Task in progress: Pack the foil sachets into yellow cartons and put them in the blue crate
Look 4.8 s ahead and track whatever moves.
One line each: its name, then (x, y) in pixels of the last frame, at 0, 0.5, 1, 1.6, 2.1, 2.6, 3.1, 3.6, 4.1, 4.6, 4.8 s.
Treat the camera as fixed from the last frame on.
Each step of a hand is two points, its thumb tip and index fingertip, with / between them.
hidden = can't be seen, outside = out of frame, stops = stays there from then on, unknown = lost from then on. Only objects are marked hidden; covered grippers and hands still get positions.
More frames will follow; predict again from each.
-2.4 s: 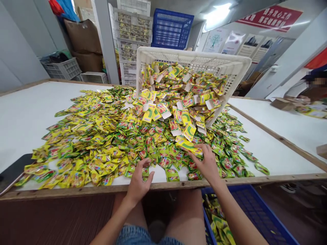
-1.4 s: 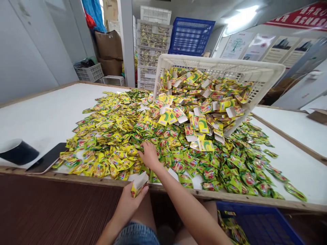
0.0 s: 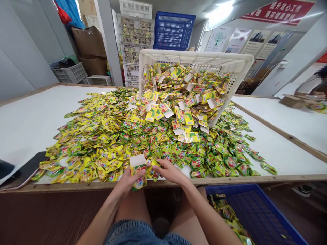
yellow carton: (139, 171) (150, 170) (161, 165) (164, 165) (164, 164) (163, 162) (162, 164) (164, 167) (163, 170) (164, 170) (180, 170)
bunch of foil sachets: (153, 167) (164, 161) (163, 161) hidden hidden hidden hidden hidden hidden hidden hidden
left hand: (145, 170)/(146, 162) (157, 168)/(155, 162) (170, 170)/(168, 168) (174, 170)/(172, 168) (174, 170)/(171, 168) (171, 168)/(169, 160) (169, 166)/(165, 157) (164, 163)/(163, 162) (163, 162)/(164, 160) (163, 164)/(164, 163) (159, 163)/(156, 154)
right hand: (153, 167)/(153, 169) (163, 160)/(165, 156) (171, 163)/(164, 161) (173, 166)/(167, 161) (168, 156)/(165, 159) (167, 160)/(167, 159) (162, 163)/(163, 165) (169, 162)/(166, 162) (167, 162)/(165, 161) (166, 165)/(163, 161) (189, 165)/(184, 161)

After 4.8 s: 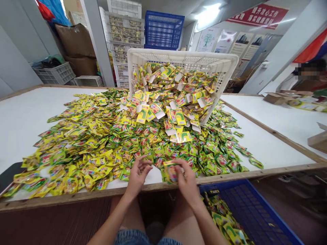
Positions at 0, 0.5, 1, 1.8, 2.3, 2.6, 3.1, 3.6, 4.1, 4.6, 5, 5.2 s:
yellow carton: (184, 137) (184, 137) (182, 132) (136, 173) (99, 191) (100, 189) (106, 188) (129, 184) (151, 179) (151, 176) (153, 173) (155, 174)
bunch of foil sachets: hidden hidden hidden hidden hidden (122, 155) (171, 159) (168, 172) (166, 165) (163, 164) (168, 154) (161, 156)
left hand: (150, 166)/(148, 157) (151, 168)/(150, 163) (152, 167)/(152, 162) (138, 171)/(140, 165) (106, 186)/(107, 176) (106, 184)/(109, 176) (113, 184)/(117, 176) (135, 182)/(137, 175) (156, 175)/(160, 172) (157, 174)/(158, 170) (161, 172)/(159, 170) (165, 172)/(161, 168)
right hand: (180, 167)/(175, 163) (177, 155)/(177, 146) (175, 146)/(177, 137) (145, 164)/(145, 168) (115, 166)/(124, 150) (120, 159)/(120, 158) (166, 160)/(170, 160) (169, 177)/(167, 169) (165, 168)/(168, 166) (161, 165)/(160, 167) (165, 158)/(166, 153) (162, 157)/(162, 156)

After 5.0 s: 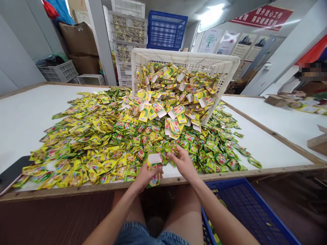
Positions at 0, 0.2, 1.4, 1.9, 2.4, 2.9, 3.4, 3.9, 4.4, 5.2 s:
yellow carton: (155, 169) (156, 169) (158, 168) (157, 165) (156, 166) (156, 164) (159, 163) (157, 165) (158, 169) (161, 165)
bunch of foil sachets: (169, 151) (163, 153) (160, 157) hidden hidden hidden hidden hidden hidden hidden
left hand: (163, 168)/(160, 166) (166, 168)/(163, 165) (167, 165)/(166, 163) (166, 169)/(164, 165) (165, 169)/(164, 166) (163, 169)/(161, 157) (156, 168)/(153, 154) (157, 162)/(156, 153) (158, 163)/(159, 160) (158, 168)/(153, 156)
right hand: (167, 154)/(167, 150) (164, 154)/(163, 153) (160, 155)/(162, 152) (160, 159)/(161, 156) (159, 159)/(160, 156) (158, 160)/(157, 163) (164, 162)/(167, 155) (163, 160)/(164, 151) (161, 162)/(160, 160) (168, 169)/(167, 159)

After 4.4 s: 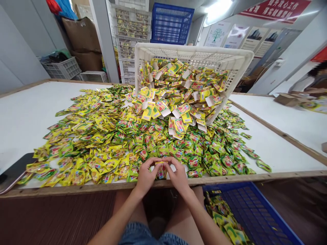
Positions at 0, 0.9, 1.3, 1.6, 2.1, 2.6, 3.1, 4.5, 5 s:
yellow carton: (179, 126) (179, 126) (179, 126) (178, 125) (139, 166) stops
bunch of foil sachets: hidden hidden hidden hidden hidden (149, 140) (147, 136) (155, 150) (155, 151)
left hand: (161, 164)/(163, 161) (161, 169)/(156, 156) (162, 169)/(162, 164) (159, 168)/(159, 164) (145, 161)/(142, 156) (149, 161)/(148, 157) (147, 161)/(144, 154) (149, 161)/(147, 153) (149, 161)/(147, 153)
right hand: (165, 163)/(164, 161) (172, 171)/(171, 160) (205, 158)/(205, 154) (175, 132)/(185, 125) (154, 159)/(153, 154) (146, 143)/(151, 140) (143, 138)/(146, 135) (158, 149)/(157, 147) (154, 152)/(157, 146)

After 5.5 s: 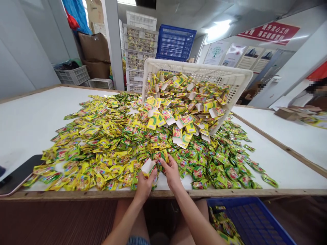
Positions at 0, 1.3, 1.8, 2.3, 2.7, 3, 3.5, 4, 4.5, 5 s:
yellow carton: (150, 171) (160, 170) (165, 172) (164, 172) (162, 169) (163, 170) (161, 173) (159, 178) (159, 177) (175, 179)
bunch of foil sachets: (162, 157) (174, 153) (168, 164) hidden hidden hidden hidden hidden hidden hidden
left hand: (156, 169)/(155, 161) (170, 170)/(168, 173) (175, 177)/(171, 177) (173, 178)/(170, 175) (171, 176)/(171, 172) (171, 176)/(170, 167) (163, 177)/(159, 167) (160, 173)/(160, 167) (160, 169)/(160, 167) (157, 174)/(156, 165)
right hand: (161, 159)/(162, 154) (174, 156)/(173, 151) (170, 161)/(165, 162) (169, 172)/(166, 169) (164, 166)/(166, 165) (167, 171)/(166, 169) (168, 173)/(165, 170) (164, 172)/(161, 170) (164, 168)/(162, 168) (183, 174)/(178, 170)

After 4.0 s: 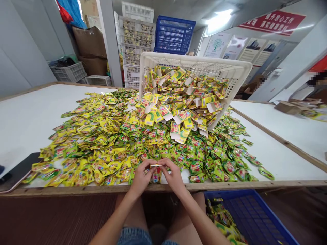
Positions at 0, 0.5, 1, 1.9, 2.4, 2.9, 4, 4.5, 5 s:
yellow carton: (156, 173) (156, 172) (171, 173) hidden hidden hidden hidden hidden hidden
yellow carton: (175, 129) (175, 129) (175, 129) (175, 130) (154, 168) (143, 163) (145, 166) (146, 166) (151, 163)
bunch of foil sachets: hidden hidden hidden hidden hidden (160, 138) (156, 155) (158, 155) (166, 151)
left hand: (156, 168)/(157, 163) (157, 165)/(157, 163) (154, 169)/(153, 161) (152, 168)/(154, 167) (159, 178)/(152, 161) (153, 171)/(145, 159) (151, 166)/(150, 158) (151, 166)/(151, 161) (155, 166)/(155, 161)
right hand: (161, 167)/(158, 166) (161, 164)/(159, 163) (179, 169)/(175, 165) (180, 138)/(179, 134) (156, 156)/(153, 157) (161, 139)/(159, 137) (156, 157)/(158, 151) (158, 157)/(160, 153) (166, 151)/(167, 147)

